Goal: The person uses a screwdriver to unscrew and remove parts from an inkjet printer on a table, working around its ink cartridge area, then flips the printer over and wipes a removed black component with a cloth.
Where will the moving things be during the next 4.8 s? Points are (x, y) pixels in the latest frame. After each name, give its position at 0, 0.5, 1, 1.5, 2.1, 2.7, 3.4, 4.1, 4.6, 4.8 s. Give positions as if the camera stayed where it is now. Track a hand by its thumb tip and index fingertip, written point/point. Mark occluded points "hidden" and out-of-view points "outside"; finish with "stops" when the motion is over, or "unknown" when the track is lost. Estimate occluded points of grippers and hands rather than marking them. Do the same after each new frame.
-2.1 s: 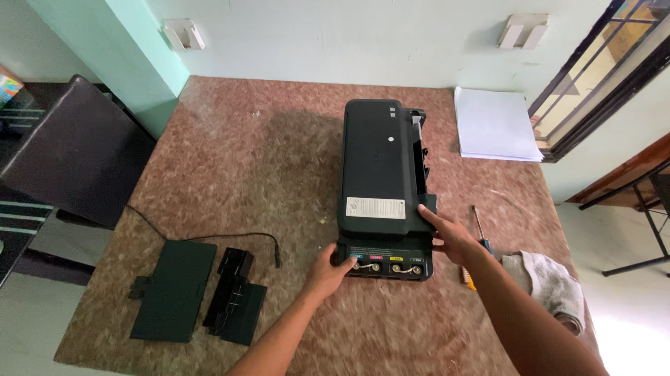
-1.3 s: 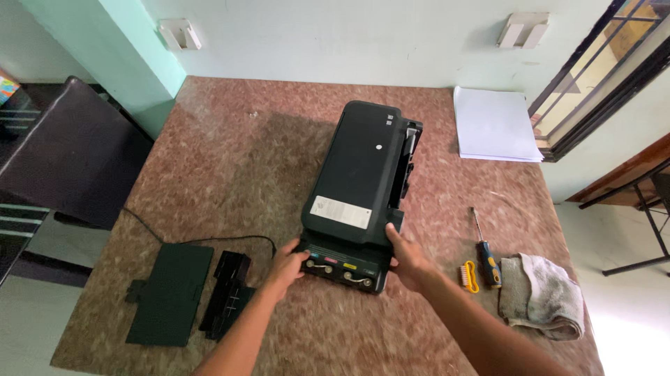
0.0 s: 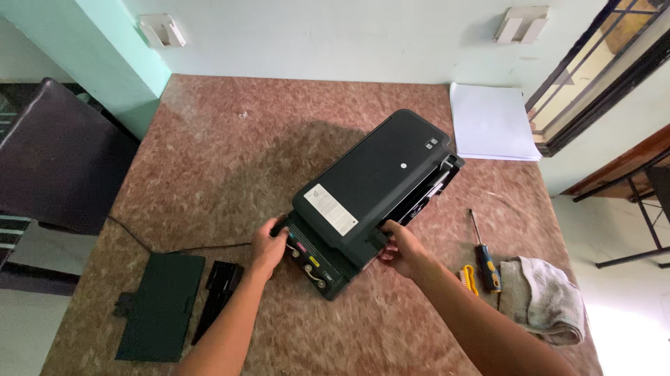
black inkjet printer: (368, 201) (360, 200) (363, 188) (365, 195) (368, 210) (372, 208) (371, 198) (370, 191) stops
left hand: (286, 230)/(285, 220) (302, 248)/(298, 246) (288, 219)/(285, 214) (283, 227)/(283, 226) (277, 225)/(274, 228) (270, 204)/(265, 215) (273, 172)/(263, 205) (271, 160)/(271, 178) stops
right hand: (382, 225)/(384, 233) (440, 167)/(455, 156) (440, 183)/(457, 178) (439, 207)/(460, 207) (427, 241)/(448, 230) (443, 234)/(469, 230) (463, 186)/(482, 196) (457, 175)/(475, 183) stops

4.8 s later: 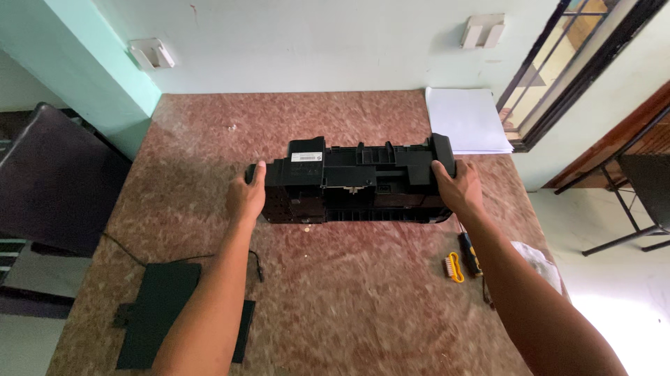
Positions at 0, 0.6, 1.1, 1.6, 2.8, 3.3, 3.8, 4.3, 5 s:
black plastic printer tray piece: (245, 324) (245, 324) (245, 324) (221, 345) (272, 307) (362, 286) (385, 275) (374, 270) (373, 259)
grey-white cloth: (532, 266) (532, 266) (532, 266) (532, 266) (532, 266) (532, 266) (532, 266) (518, 279) (400, 244)
left hand: (263, 165)/(260, 186) (261, 166)/(258, 189) (245, 235)/(230, 230) (223, 288)/(195, 274) (275, 265)/(242, 245) (367, 247)/(336, 215) (389, 258)/(376, 242) (373, 251)/(373, 251) (367, 239)/(374, 240)
right hand: (436, 164)/(452, 169) (436, 164)/(452, 169) (477, 179)/(473, 179) (498, 232)/(501, 228) (485, 241)/(488, 236) (408, 243)/(403, 246) (398, 249)/(389, 249) (524, 278)/(555, 284) (388, 262)/(391, 241)

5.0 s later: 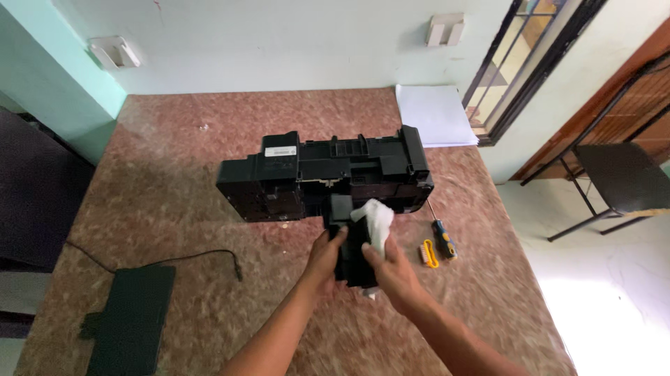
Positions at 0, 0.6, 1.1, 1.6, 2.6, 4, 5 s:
black plastic printer tray piece: (351, 242) (349, 273) (331, 272) (333, 257) (312, 263) (342, 230) (329, 237)
grey-white cloth: (376, 228) (360, 228) (341, 214) (359, 220) (320, 235) (389, 205) (366, 217)
left hand: (345, 226)/(352, 227) (348, 257)/(354, 254) (330, 242)/(347, 252) (327, 239)/(346, 252) (308, 233)/(330, 236) (307, 234)/(318, 241) (304, 234)/(312, 241)
right hand: (365, 246)/(368, 227) (365, 222)/(353, 225) (360, 246)/(339, 221) (371, 218)/(365, 208) (330, 266)/(325, 228) (385, 204)/(388, 189) (363, 245)/(352, 226)

